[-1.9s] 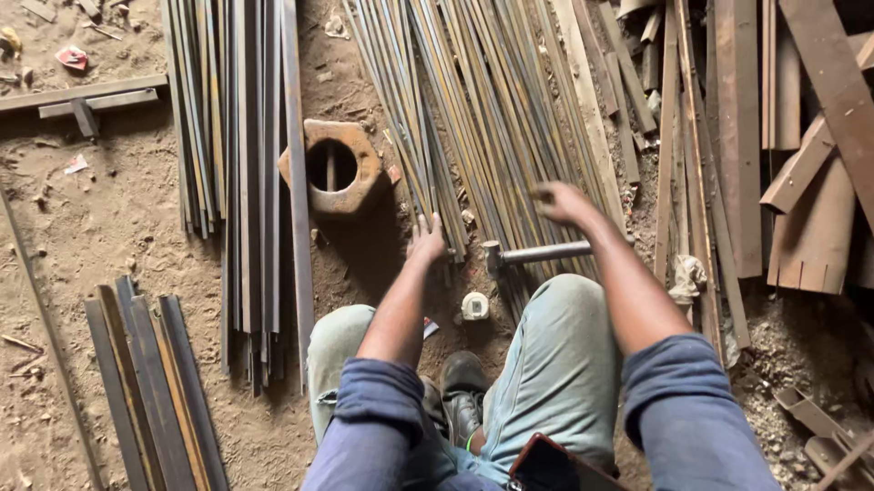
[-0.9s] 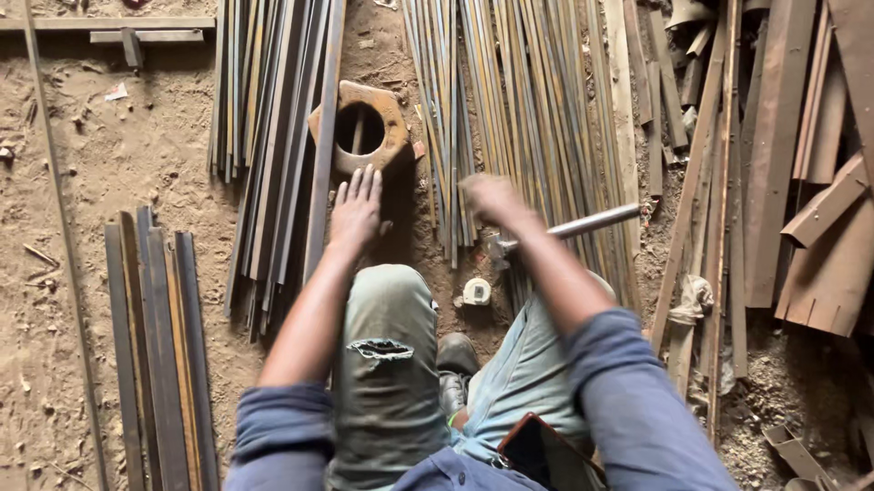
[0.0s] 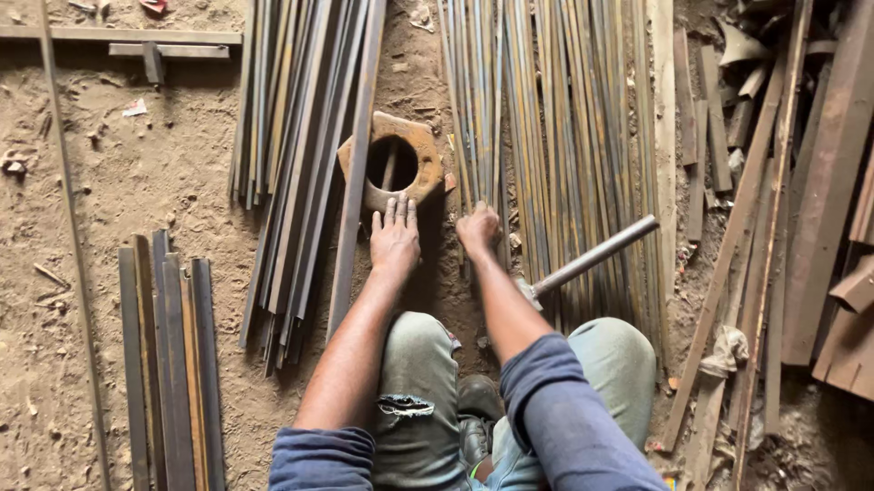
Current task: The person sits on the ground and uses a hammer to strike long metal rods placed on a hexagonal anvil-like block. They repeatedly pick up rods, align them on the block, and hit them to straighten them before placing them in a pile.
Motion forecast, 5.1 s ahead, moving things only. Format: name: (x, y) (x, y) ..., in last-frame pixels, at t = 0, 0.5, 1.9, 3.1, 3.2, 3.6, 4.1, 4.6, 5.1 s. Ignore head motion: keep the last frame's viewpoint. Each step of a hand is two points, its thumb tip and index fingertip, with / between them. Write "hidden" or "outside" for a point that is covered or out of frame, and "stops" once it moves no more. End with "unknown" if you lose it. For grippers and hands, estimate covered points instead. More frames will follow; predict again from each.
metal-handled hammer: (587, 259) (587, 259) (566, 305) (594, 316) (597, 314) (590, 291) outside (469, 189) (724, 30)
long grey angle iron bar: (359, 150) (359, 150) (344, 197) (534, 182) (485, 192) (409, 189) (418, 174) (408, 211) (404, 233)
bunch of thin metal rods: (474, 116) (474, 111) (502, 208) stops
left hand: (417, 249)/(408, 199) (420, 245)/(409, 196) (331, 338)/(325, 351) (523, 259)/(567, 207) (490, 259)/(514, 236) (394, 342)/(376, 327) (386, 291)/(376, 307) (376, 315)/(365, 328) (364, 337)/(351, 344)
right hand: (471, 216)/(473, 212) (461, 216)/(465, 226) (606, 302)/(602, 290) (613, 321)/(610, 304) (620, 314)/(620, 306) (603, 308)/(615, 304) (731, 209)/(695, 205) (484, 206)/(488, 212) (559, 103)/(553, 106)

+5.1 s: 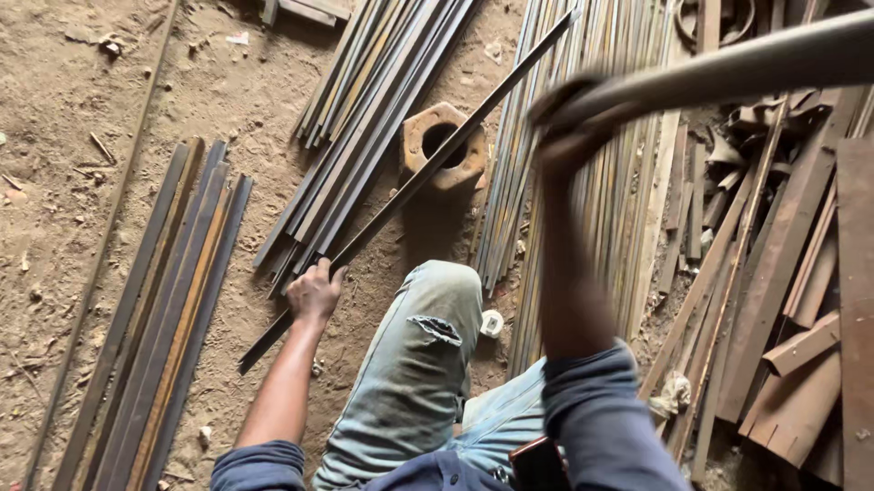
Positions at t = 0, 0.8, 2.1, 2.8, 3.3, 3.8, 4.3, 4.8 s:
metal-handled hammer: (737, 71) (481, 213) (502, 191) (566, 198) (824, 167) (732, 64) (524, 174) (465, 204)
long grey angle iron bar: (412, 185) (436, 166) (590, 163) (438, 146) (465, 120) (451, 136) (426, 172) (444, 124)
left hand: (343, 268)/(327, 272) (406, 238)/(429, 240) (568, 186)/(627, 197) (383, 261)/(370, 275) (420, 209)/(407, 228) (392, 254)/(384, 266) (351, 326)/(343, 347) (399, 243)/(386, 209)
right hand: (594, 91)/(586, 98) (483, 233)/(478, 257) (505, 245)/(491, 233) (543, 251)/(543, 245) (757, 188)/(743, 142) (647, 96)/(619, 95) (500, 219)/(500, 229) (471, 234)/(481, 241)

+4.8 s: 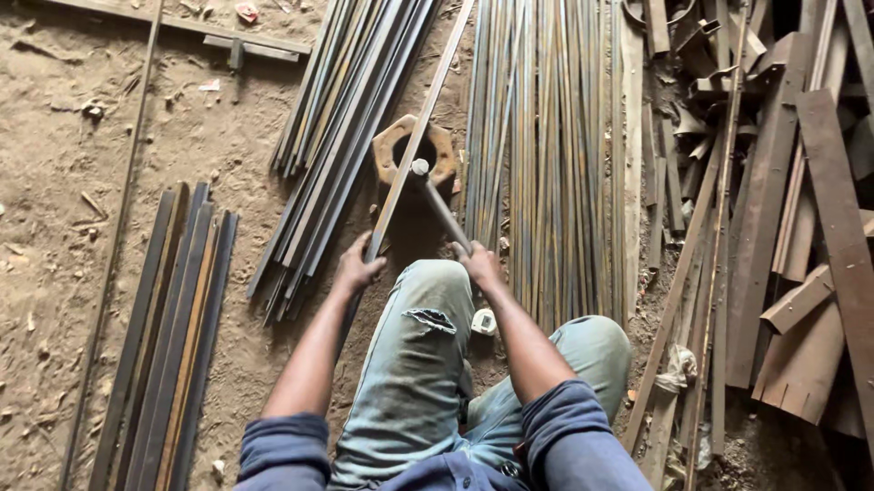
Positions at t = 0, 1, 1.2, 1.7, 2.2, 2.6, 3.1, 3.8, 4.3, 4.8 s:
metal-handled hammer: (445, 215) (440, 198) (442, 203) (482, 176) (584, 40) (458, 160) (445, 172) (449, 190) (513, 222) (521, 227)
long grey angle iron bar: (415, 142) (525, 74) (520, 78) (395, 159) (399, 171) (397, 173) (461, 137) (507, 112) (406, 169) (408, 147)
left hand: (384, 261)/(369, 230) (528, 140)/(580, 112) (520, 138)/(579, 110) (362, 288)/(349, 276) (325, 354)/(312, 344) (332, 352)/(312, 333) (446, 228)/(485, 232) (500, 154)/(563, 132) (366, 294)/(361, 301) (359, 319)/(342, 308)
right hand: (454, 245)/(466, 250) (460, 251)/(468, 234) (462, 253)/(468, 240) (502, 211)/(492, 230) (556, 90)/(517, 76) (464, 204)/(470, 218) (469, 231)/(478, 237) (474, 216)/(496, 202) (528, 245)/(527, 263) (521, 244)/(520, 264)

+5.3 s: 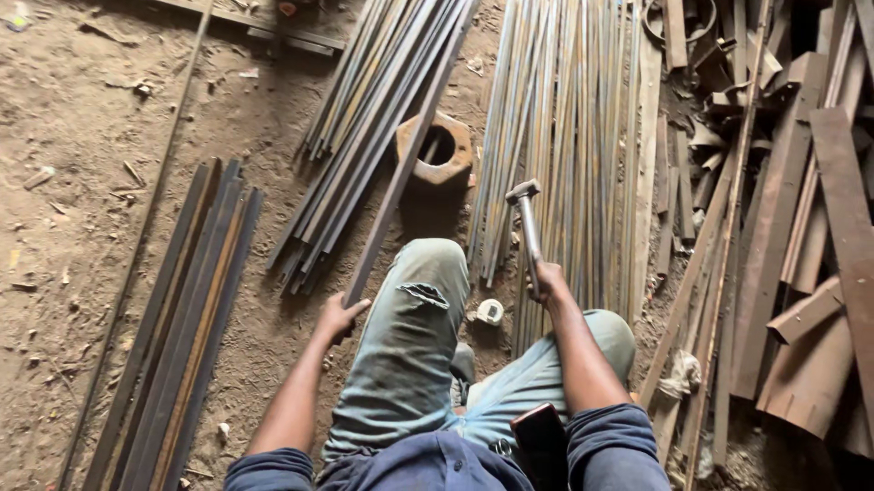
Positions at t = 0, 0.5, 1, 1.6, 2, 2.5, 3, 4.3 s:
metal-handled hammer: (530, 237) (557, 252) (587, 247) (579, 247) (573, 253) (575, 255) (580, 260) (601, 220)
long grey angle iron bar: (412, 150) (418, 158) (436, 154) (458, 152) (462, 165) (468, 163) (521, 159) (485, 163)
left hand: (369, 301)/(357, 305) (356, 273)/(369, 291) (386, 251)/(420, 260) (406, 239)/(435, 252) (416, 245)/(439, 257) (424, 249)/(450, 255) (517, 237)/(548, 234) (445, 216)/(485, 229)
right hand: (534, 249)/(526, 268) (564, 248)/(544, 273) (595, 237)/(570, 257) (595, 242)/(567, 261) (586, 248)/(560, 267) (588, 245)/(561, 266) (593, 254)/(564, 272) (598, 255)/(580, 274)

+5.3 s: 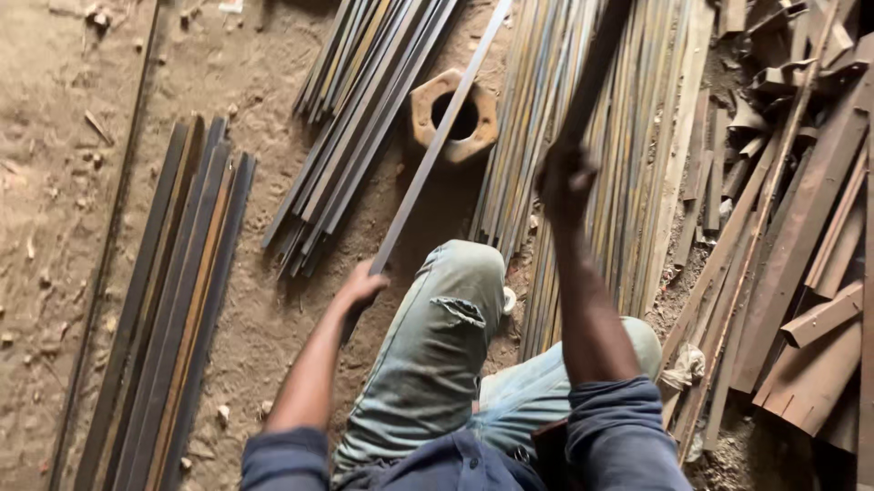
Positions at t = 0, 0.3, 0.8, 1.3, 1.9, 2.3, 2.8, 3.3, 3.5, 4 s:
metal-handled hammer: (598, 68) (644, 37) (463, 168) (512, 179) (511, 176) (514, 176) (518, 175) (515, 171) (513, 181) (509, 182)
long grey angle iron bar: (434, 150) (417, 176) (397, 209) (414, 169) (313, 287) (115, 415) (202, 298) stops
long grey angle iron bar: hidden hidden hidden hidden hidden hidden hidden (362, 111) (362, 111) (388, 98)
left hand: (390, 282)/(389, 273) (348, 332)/(345, 346) (335, 355)/(338, 362) (359, 309)/(345, 304) (348, 288)/(338, 302) (201, 384)/(176, 383) (204, 309)/(172, 288) (355, 226)/(337, 199) (342, 219)/(334, 198) (319, 213)/(315, 198)
right hand: (565, 153)/(546, 164) (563, 118)/(552, 107) (482, 211)/(492, 203) (521, 221)/(529, 227) (520, 214)/(536, 220) (527, 212)/(544, 217) (531, 214)/(549, 226) (528, 215)/(542, 227) (522, 222)/(536, 230) (518, 222)/(529, 232)

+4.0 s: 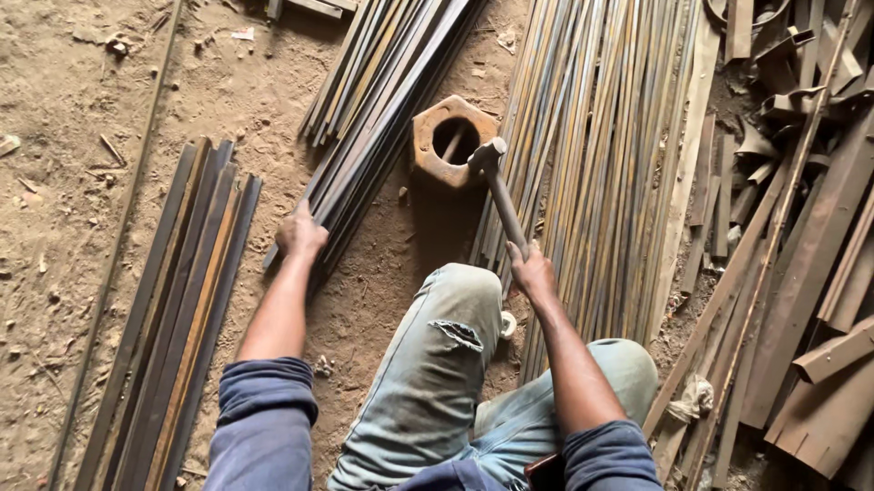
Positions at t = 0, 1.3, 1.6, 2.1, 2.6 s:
long grey angle iron bar: (382, 116) (366, 132) (366, 132) (383, 119) (398, 101)
left hand: (313, 227)/(310, 212) (365, 264)/(328, 231) (362, 258)/(329, 230) (336, 235)/(334, 232) (331, 218)/(327, 207)

